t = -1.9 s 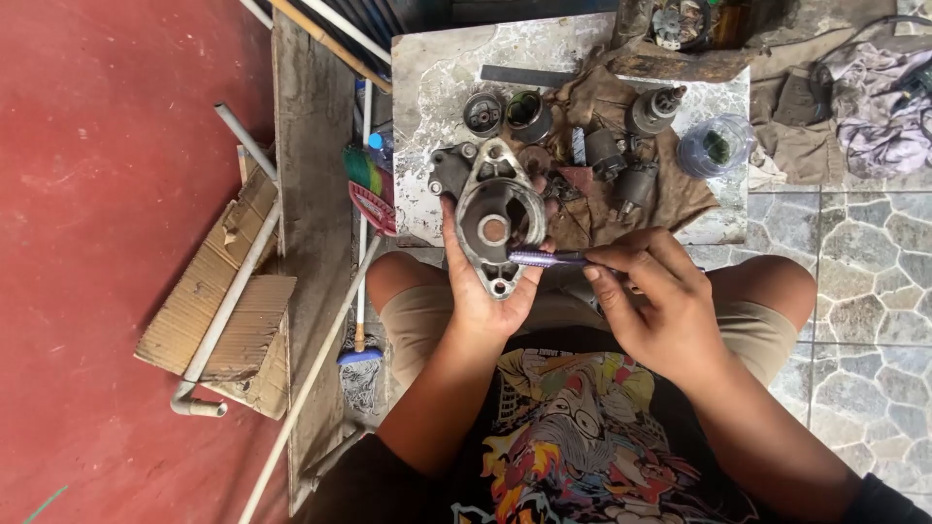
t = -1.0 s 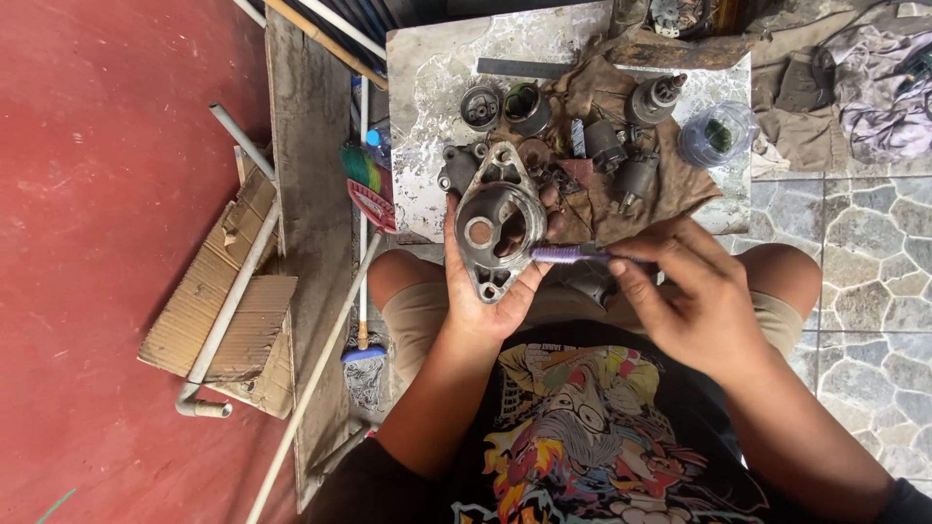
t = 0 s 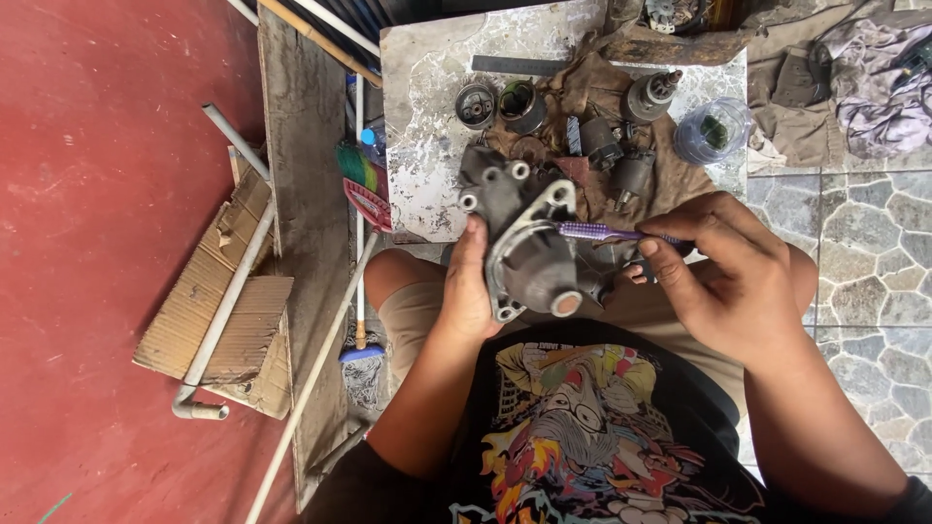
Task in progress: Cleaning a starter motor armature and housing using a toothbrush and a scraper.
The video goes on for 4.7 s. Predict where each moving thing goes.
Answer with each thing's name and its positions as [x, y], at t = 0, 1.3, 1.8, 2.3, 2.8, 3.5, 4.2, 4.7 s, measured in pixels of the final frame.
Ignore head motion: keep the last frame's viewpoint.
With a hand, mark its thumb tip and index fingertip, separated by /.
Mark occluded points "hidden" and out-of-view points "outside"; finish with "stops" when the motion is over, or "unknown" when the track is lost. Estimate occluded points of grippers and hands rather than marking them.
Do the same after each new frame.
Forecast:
grey metal starter motor housing: [521, 245] [568, 266] [561, 263] [550, 261] [541, 254] [512, 222] [489, 219] [484, 217]
purple toothbrush: [648, 237] [629, 232] [622, 237] [624, 235] [620, 237] [665, 220] [606, 269] [618, 255]
left hand: [472, 227]/[517, 202] [516, 228]/[547, 229] [514, 225]/[538, 222] [500, 222]/[529, 227] [481, 231]/[505, 232] [462, 230]/[491, 213] [425, 209]/[494, 190] [421, 206]/[485, 179]
right hand: [646, 249]/[649, 231] [625, 252]/[615, 235] [613, 259]/[600, 241] [618, 254]/[609, 242] [619, 252]/[613, 236] [664, 236]/[668, 221] [604, 278]/[599, 261] [624, 262]/[620, 248]

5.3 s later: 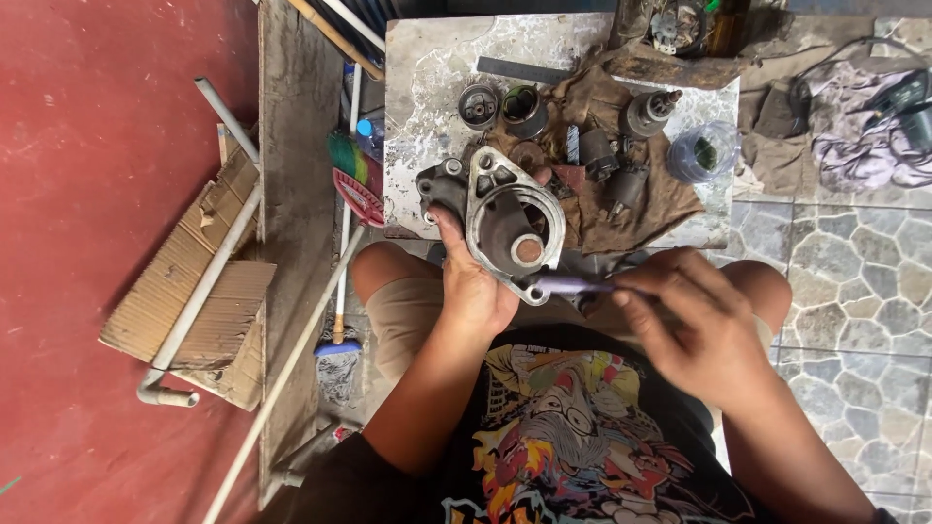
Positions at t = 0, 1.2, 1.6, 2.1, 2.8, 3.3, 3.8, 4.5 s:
grey metal starter motor housing: [502, 221] [498, 276] [513, 283] [518, 272] [510, 257] [535, 270] [541, 279] [559, 286]
purple toothbrush: [615, 288] [614, 305] [603, 287] [617, 275] [662, 295] [657, 271] [630, 279] [652, 267]
left hand: [433, 214]/[520, 175] [474, 282]/[472, 272] [485, 280]/[487, 264] [501, 274]/[520, 238] [470, 232]/[534, 212] [500, 237]/[558, 232] [523, 277]/[528, 240] [537, 300]/[531, 236]
right hand: [623, 298]/[622, 286] [624, 333]/[623, 312] [638, 337]/[640, 317] [622, 298]/[621, 281] [664, 323]/[669, 309] [661, 302]/[666, 284] [644, 305]/[646, 288] [662, 295]/[666, 282]

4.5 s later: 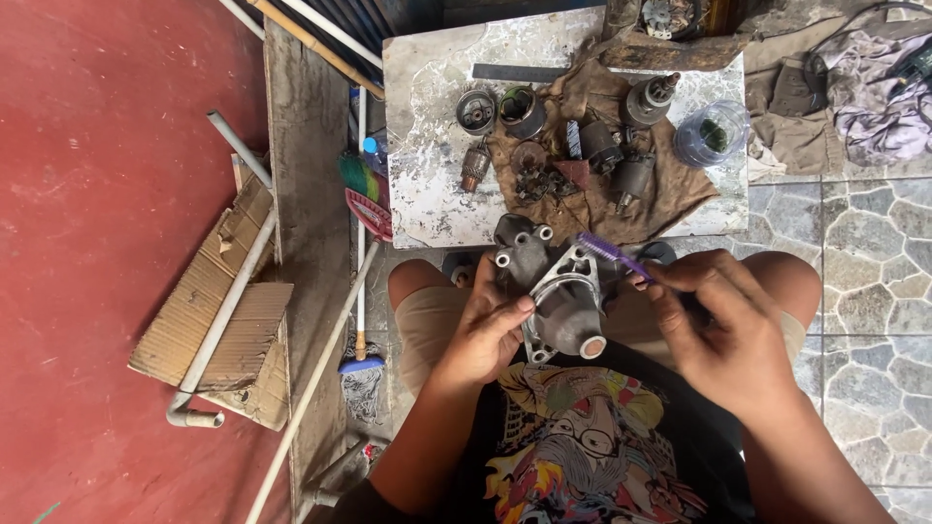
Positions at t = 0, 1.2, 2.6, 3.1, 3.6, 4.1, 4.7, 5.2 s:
grey metal starter motor housing: [553, 294] [545, 290] [499, 284] [496, 275] [490, 276] [494, 273] [514, 291] [513, 307]
purple toothbrush: [641, 271] [637, 269] [633, 134] [623, 119] [632, 152] stops
reddish sandpaper piece: [572, 173] [572, 173] [572, 173] [572, 173] [582, 169] [655, 196] [618, 266] [592, 294]
left hand: [532, 309]/[523, 246] [544, 326]/[517, 245] [473, 287]/[483, 251] [451, 260]/[514, 249] [445, 260]/[518, 248] [458, 269]/[514, 229] [485, 295]/[495, 257] [492, 320]/[488, 265]
right hand: [655, 298]/[658, 285] [663, 305]/[654, 290] [629, 166]/[636, 147] [583, 177]/[596, 154] [581, 181]/[596, 173] [669, 201]/[671, 182] [600, 292]/[605, 247] [575, 316]/[584, 283]

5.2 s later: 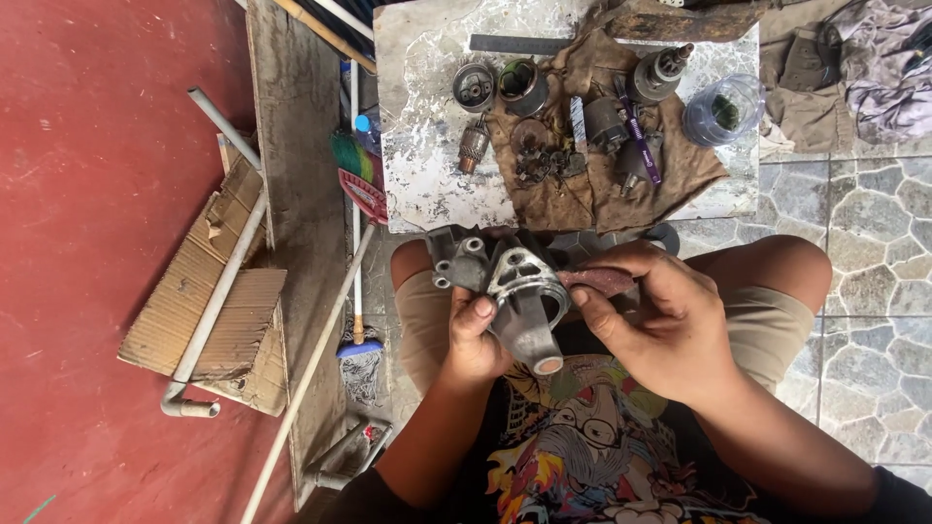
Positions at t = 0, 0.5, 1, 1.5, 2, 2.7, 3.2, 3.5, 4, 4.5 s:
grey metal starter motor housing: [513, 294] [520, 300] [521, 296] [508, 280] [520, 282] [524, 287] [529, 292] [529, 294] [505, 269] [490, 261]
reddish sandpaper piece: [597, 281] [589, 296] [580, 293] [632, 290] [594, 277] [593, 281] [598, 284] [601, 285] [625, 281] [661, 208]
left hand: [491, 307]/[487, 250] [506, 313]/[506, 272] [508, 311]/[504, 276] [490, 296]/[501, 219] [502, 295]/[499, 262] [525, 306]/[491, 225] [521, 309]/[498, 241] [517, 312]/[491, 251] [480, 278]/[486, 222] [445, 248]/[500, 212]
right hand: [578, 303]/[587, 269] [576, 309]/[574, 282] [575, 308]/[573, 282] [616, 305]/[622, 285] [580, 294]/[581, 268] [589, 295]/[590, 269] [598, 296]/[599, 273] [601, 300]/[599, 276] [607, 306]/[593, 242] [628, 226]/[644, 189]

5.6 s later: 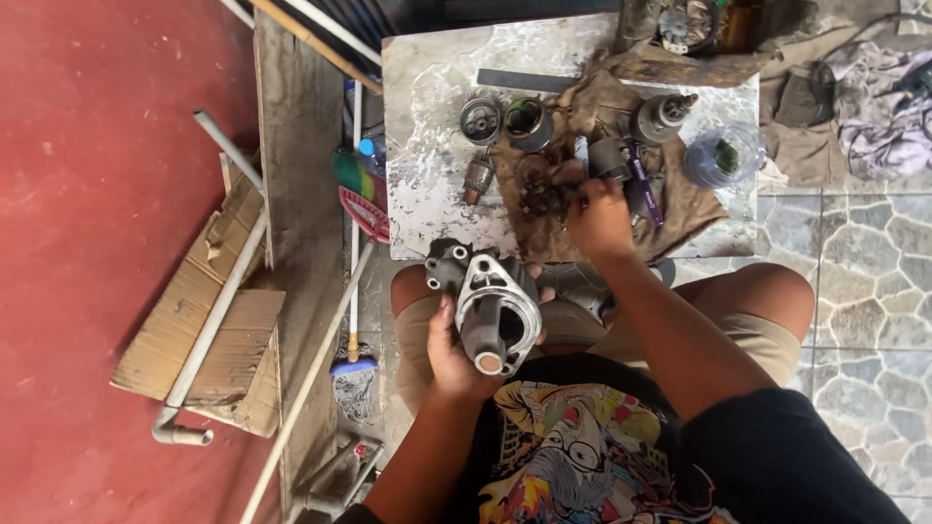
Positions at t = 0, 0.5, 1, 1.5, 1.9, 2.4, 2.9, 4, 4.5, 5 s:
grey metal starter motor housing: [489, 307] [495, 284] [533, 297] [548, 319] [540, 333] [531, 324] [543, 329] [558, 336] [564, 340] [548, 326]
dark grey scouring pad scrap: [565, 199] [621, 212] [593, 306] [603, 334] [605, 331] [590, 331] [610, 333] [602, 296] [603, 290] [609, 297]
left hand: [439, 297]/[507, 264] [468, 270]/[486, 238] [505, 280]/[513, 240] [523, 300]/[535, 272] [511, 316]/[539, 277] [504, 307]/[523, 267] [512, 320]/[545, 291] [529, 320]/[546, 305] [534, 327]/[555, 304] [515, 311]/[533, 294]
right hand: [574, 203]/[582, 196] [627, 224]/[636, 203] [596, 304]/[600, 290] [620, 332]/[618, 327] [623, 347]/[627, 341] [619, 330]/[618, 330] [613, 372]/[631, 324] [612, 327]/[612, 313] [611, 326]/[612, 310] [618, 339]/[612, 320]

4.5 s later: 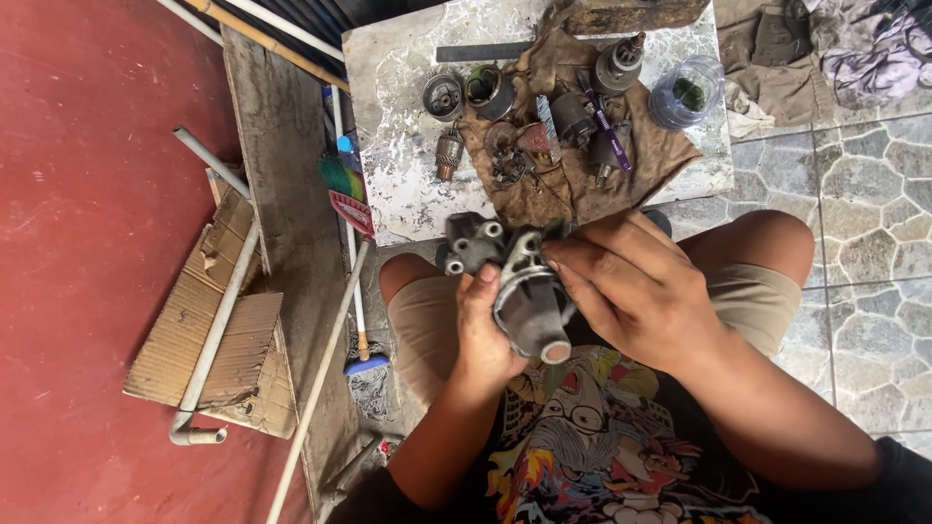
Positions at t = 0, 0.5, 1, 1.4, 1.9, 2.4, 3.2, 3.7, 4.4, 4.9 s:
grey metal starter motor housing: [520, 288] [507, 279] [493, 275] [493, 274] [486, 273] [508, 283] [536, 279] [543, 293] [539, 294] [511, 274]
dark grey scouring pad scrap: [555, 237] [563, 245] [559, 264] [573, 257] [553, 278] [544, 241] [603, 232] [569, 250] [575, 236] [616, 211]
left hand: [488, 278]/[509, 256] [473, 268]/[490, 251] [458, 261]/[502, 237] [451, 254]/[497, 228] [448, 250]/[484, 233] [472, 259]/[514, 249] [493, 263]/[525, 236] [515, 279]/[549, 255] [508, 279]/[538, 257] [473, 256]/[486, 246]
right hand: [556, 266]/[551, 247] [567, 279]/[555, 258] [576, 297]/[563, 285] [583, 278]/[593, 241] [548, 280]/[538, 274] [551, 255]/[539, 256] [616, 253]/[628, 237] [578, 283]/[568, 275] [600, 268]/[579, 256] [628, 226]/[641, 206]

